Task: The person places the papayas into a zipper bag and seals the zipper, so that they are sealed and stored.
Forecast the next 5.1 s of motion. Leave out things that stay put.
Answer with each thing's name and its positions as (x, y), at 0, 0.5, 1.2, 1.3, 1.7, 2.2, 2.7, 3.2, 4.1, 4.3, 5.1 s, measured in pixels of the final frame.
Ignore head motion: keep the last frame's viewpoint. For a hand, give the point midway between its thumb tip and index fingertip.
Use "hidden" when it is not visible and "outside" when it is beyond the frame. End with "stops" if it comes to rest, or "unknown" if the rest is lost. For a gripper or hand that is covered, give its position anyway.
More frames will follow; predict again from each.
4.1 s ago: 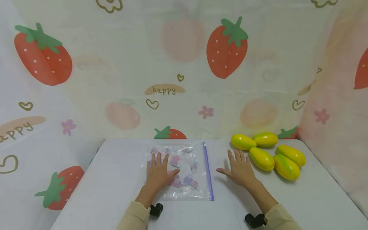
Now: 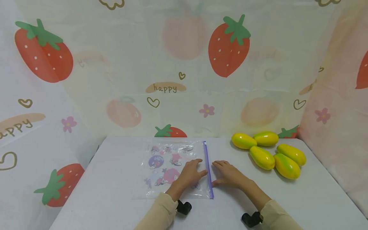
right hand: (208, 169) (205, 169) (205, 170) (204, 170) (204, 170) (204, 170) (204, 171) (203, 171) (208, 163) (213, 158) (239, 144)

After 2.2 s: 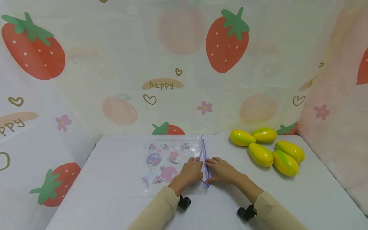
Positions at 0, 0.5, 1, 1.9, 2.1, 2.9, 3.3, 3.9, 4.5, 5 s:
right hand: (202, 168) (202, 168) (202, 168) (207, 161) (211, 156) (237, 141) (244, 142) (248, 145) (249, 149) (249, 150)

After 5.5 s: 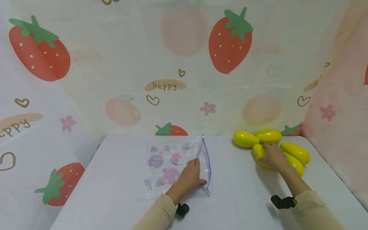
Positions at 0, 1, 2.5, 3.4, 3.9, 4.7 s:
yellow papaya: (264, 157) (251, 157) (225, 154) (212, 157) (209, 158) (208, 158)
right hand: (253, 150) (243, 151) (218, 148) (207, 150) (204, 151) (204, 151)

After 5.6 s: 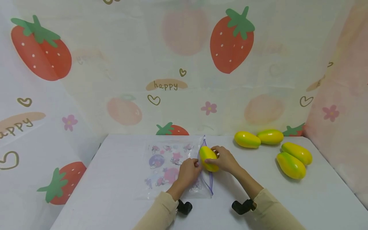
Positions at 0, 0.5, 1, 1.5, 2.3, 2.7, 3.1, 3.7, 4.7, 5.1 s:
yellow papaya: (209, 159) (210, 159) (210, 159) (210, 160) (210, 161) (209, 160) (208, 160) (208, 159) (202, 158) (199, 154)
left hand: (196, 160) (197, 159) (198, 159) (198, 158) (198, 160) (197, 157) (196, 157) (197, 154) stops

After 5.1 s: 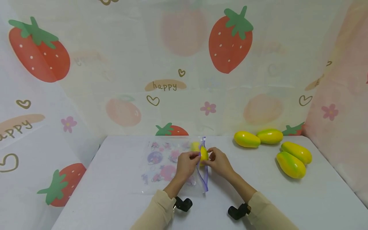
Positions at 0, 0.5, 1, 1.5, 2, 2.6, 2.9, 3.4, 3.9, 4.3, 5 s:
yellow papaya: (199, 155) (190, 151) stops
right hand: (201, 154) (200, 154) (206, 150) (216, 145) (230, 144) (247, 142) (255, 143) (265, 146) (275, 150) (278, 155) (279, 159)

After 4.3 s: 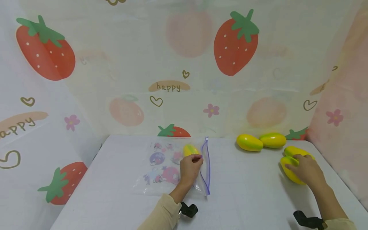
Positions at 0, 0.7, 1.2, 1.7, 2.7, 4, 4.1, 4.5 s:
yellow papaya with green streak: (294, 170) (294, 170) (293, 170) (294, 171) (286, 168) (262, 159) (259, 159) (252, 158)
right hand: (281, 159) (282, 163) (282, 164) (284, 164) (277, 160) (254, 153) (252, 152) (245, 151)

